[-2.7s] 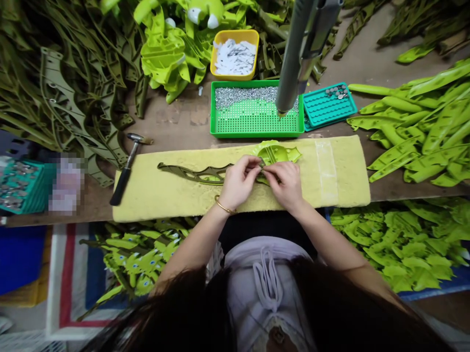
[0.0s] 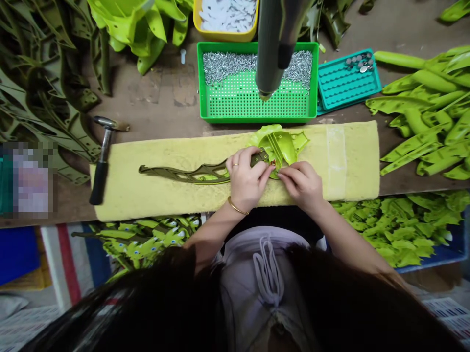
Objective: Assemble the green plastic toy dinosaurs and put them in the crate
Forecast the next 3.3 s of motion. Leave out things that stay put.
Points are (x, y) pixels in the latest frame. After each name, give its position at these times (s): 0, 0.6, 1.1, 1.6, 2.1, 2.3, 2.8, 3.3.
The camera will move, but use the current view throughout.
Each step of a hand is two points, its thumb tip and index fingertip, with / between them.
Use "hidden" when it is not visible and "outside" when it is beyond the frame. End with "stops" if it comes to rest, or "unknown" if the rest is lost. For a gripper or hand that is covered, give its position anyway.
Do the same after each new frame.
lime green dinosaur shell with blue eye and white horns: hidden hidden hidden outside outside hidden (296, 210) (277, 150)
left hand: (273, 168)/(266, 172) (275, 165)/(266, 170) (272, 165)/(264, 170) (266, 163)/(262, 168) (263, 162)/(263, 167) (279, 168)/(277, 152) (281, 236)/(279, 222) (200, 180)/(199, 176)
right hand: (281, 177)/(278, 173) (280, 175)/(279, 174) (277, 176)/(275, 176) outside outside (416, 46)/(415, 63) (322, 218)/(318, 188) (297, 168)/(295, 132)

